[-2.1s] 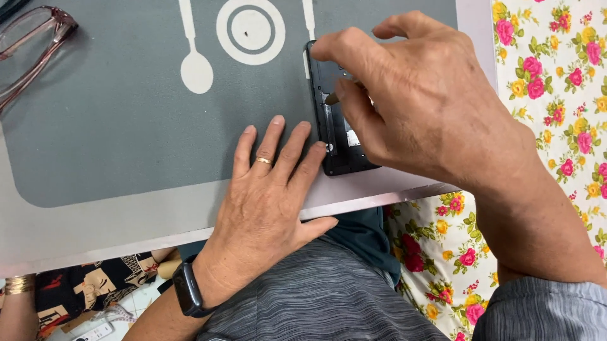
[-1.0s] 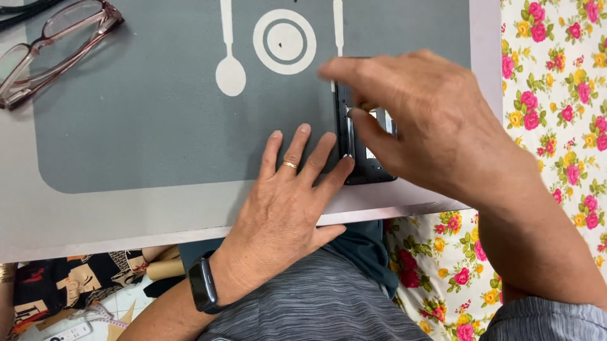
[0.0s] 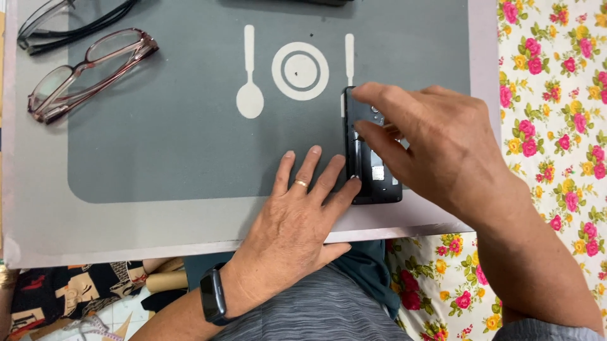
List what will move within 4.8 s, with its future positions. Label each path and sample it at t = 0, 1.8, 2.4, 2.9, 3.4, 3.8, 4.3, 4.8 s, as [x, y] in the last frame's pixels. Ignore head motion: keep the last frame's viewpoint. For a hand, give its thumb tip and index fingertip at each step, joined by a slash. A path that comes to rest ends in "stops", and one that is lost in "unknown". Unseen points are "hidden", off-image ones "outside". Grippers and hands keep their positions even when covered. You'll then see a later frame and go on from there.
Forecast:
gold precision screwdriver: [391, 131] hidden [373, 126] [372, 127] [371, 129] [359, 136] [373, 130] [372, 126]
left hand: [343, 250]/[355, 183] [587, 227]/[578, 201] [340, 243]/[351, 203] [334, 252]/[355, 203] [333, 245]/[351, 203] stops
right hand: [363, 120]/[358, 100] [371, 117]/[354, 95] [381, 119]/[344, 92] [374, 112]/[351, 107] [382, 116]/[352, 97] [371, 111]/[356, 113] [384, 124]/[348, 102] [383, 114]/[360, 109]

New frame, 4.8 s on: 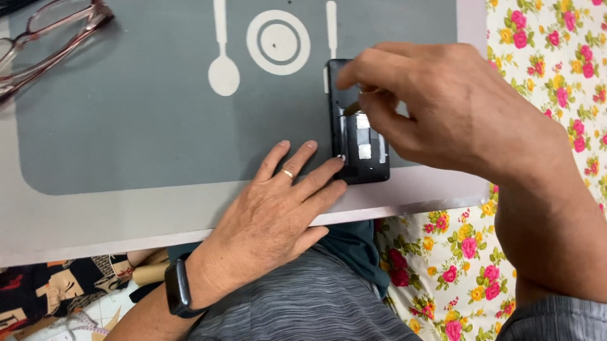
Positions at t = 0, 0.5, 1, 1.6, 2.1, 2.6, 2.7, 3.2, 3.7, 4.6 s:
gold precision screwdriver: [360, 102] hidden hidden hidden [354, 109] [348, 114] [349, 114] [351, 112] [350, 112] hidden
right hand: [372, 90]/[348, 85] [343, 86]/[390, 100] [375, 79]/[331, 62] [352, 80]/[346, 90] [372, 93]/[335, 77] [358, 96]/[339, 89] [344, 100]/[345, 97] [356, 90]/[342, 72] [365, 103]/[331, 86] [367, 103]/[333, 84]

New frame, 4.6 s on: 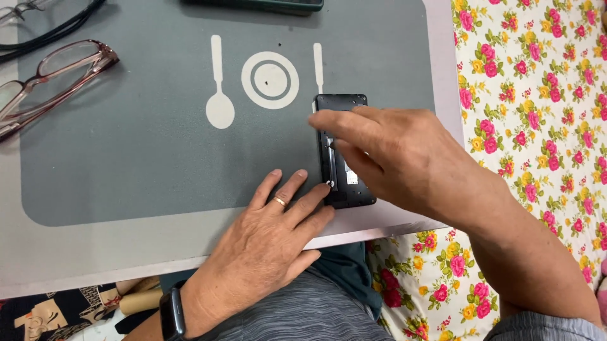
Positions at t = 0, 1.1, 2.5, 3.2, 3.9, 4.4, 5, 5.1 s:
right hand: [348, 136]/[317, 120] [350, 132]/[325, 139] [335, 130]/[319, 130] [349, 125]/[320, 116] [336, 126]/[318, 116] [333, 128]/[328, 110] stops

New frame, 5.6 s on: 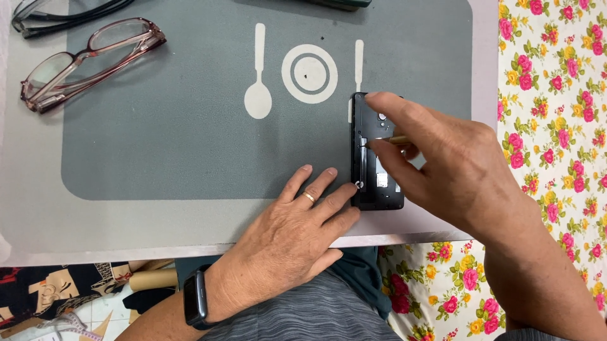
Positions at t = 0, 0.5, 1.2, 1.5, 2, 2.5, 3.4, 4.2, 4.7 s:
gold precision screwdriver: [396, 141] [401, 140] [381, 53] [382, 43] [381, 41] [472, 105] [453, 152] stops
right hand: [379, 141]/[369, 107] [392, 137]/[381, 109] [378, 52]/[383, 44] [381, 43]/[386, 38] [379, 39]/[380, 41] [480, 95]/[479, 100] [461, 146]/[460, 152] [457, 148]/[456, 154] [455, 149]/[453, 155]

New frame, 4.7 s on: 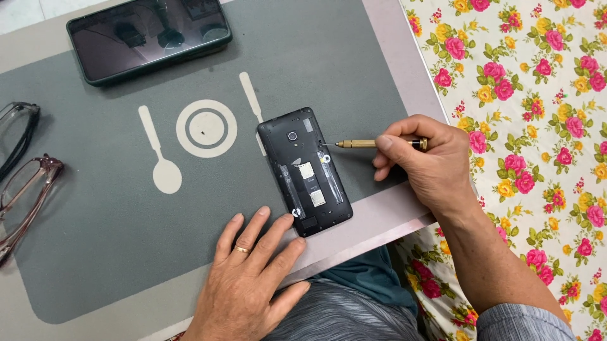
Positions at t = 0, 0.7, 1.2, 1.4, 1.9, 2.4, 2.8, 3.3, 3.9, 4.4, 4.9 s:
gold precision screwdriver: [377, 144] [375, 147] [371, 152] [361, 157] [363, 158] [363, 159] [362, 160] [362, 162] [367, 161] stops
right hand: [378, 137]/[379, 144] [372, 152]/[382, 149] [365, 153]/[377, 156] [362, 160]/[355, 147] [361, 160]/[365, 162] [362, 164]/[362, 159] [361, 162]/[362, 160] [360, 163]/[360, 160] [363, 164]/[360, 154] [365, 160]/[364, 154] [376, 156]/[368, 159]

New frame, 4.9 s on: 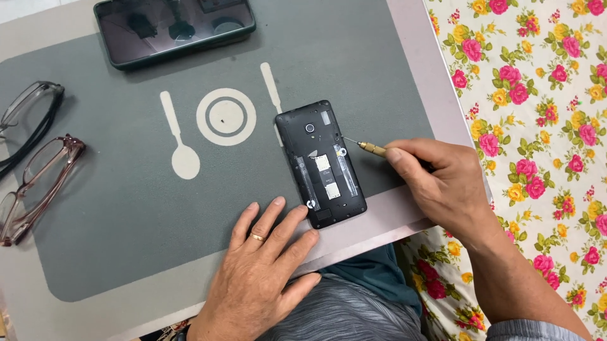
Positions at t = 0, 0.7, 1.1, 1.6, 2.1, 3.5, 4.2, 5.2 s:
gold precision screwdriver: [383, 152] [380, 152] [379, 151] [377, 152] [377, 153] [337, 130] hidden hidden
left hand: [317, 275]/[313, 237] [318, 275]/[312, 237] [318, 276]/[313, 237] [317, 275]/[313, 238] [317, 275]/[313, 239] [325, 278]/[323, 225] [339, 248]/[324, 204] [374, 233]/[358, 192]
right hand: [393, 151]/[384, 154] [387, 154]/[382, 154] [386, 153]/[381, 155] [381, 153]/[378, 155] [378, 154]/[376, 157] [350, 109]/[334, 97] [313, 78]/[314, 83] [322, 98]/[308, 87]

